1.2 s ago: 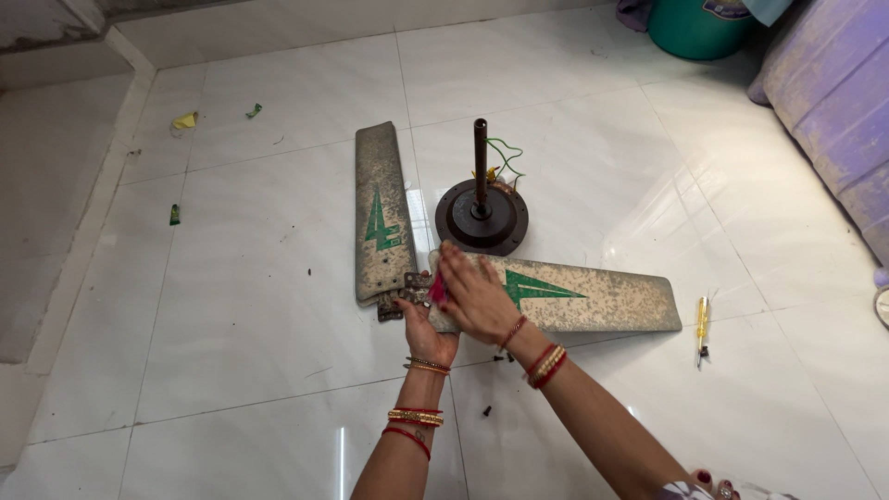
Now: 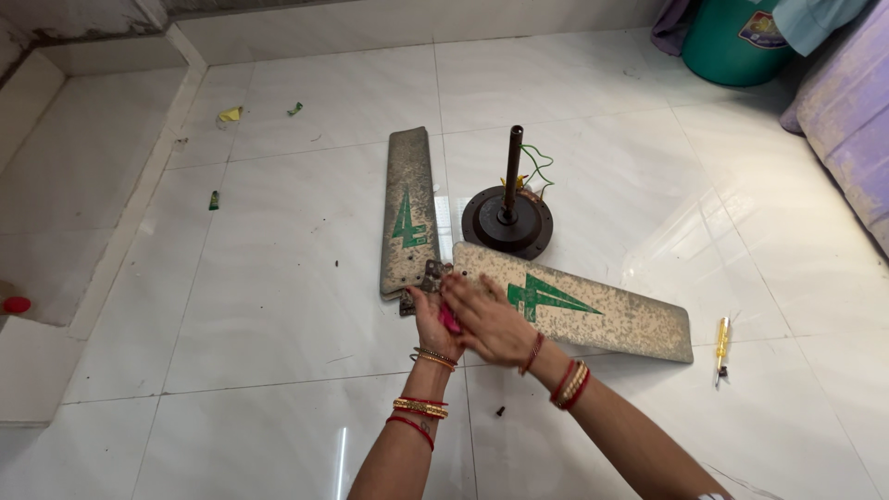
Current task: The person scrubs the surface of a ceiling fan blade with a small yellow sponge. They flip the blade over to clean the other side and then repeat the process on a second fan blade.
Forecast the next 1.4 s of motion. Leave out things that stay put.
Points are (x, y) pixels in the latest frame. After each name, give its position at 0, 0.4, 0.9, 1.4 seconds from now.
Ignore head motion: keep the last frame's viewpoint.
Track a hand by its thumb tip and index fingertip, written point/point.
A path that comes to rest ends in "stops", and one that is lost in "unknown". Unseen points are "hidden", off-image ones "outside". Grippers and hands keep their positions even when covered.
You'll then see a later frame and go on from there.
pink scrubber: (450, 318) (451, 299) (459, 273) (461, 267)
left hand: (408, 292)/(456, 279) (415, 285)/(463, 262) (420, 284)/(465, 270) (419, 279)/(462, 260)
right hand: (454, 337)/(448, 288) (455, 317)/(456, 271) (466, 285)/(468, 240) (468, 277)/(469, 237)

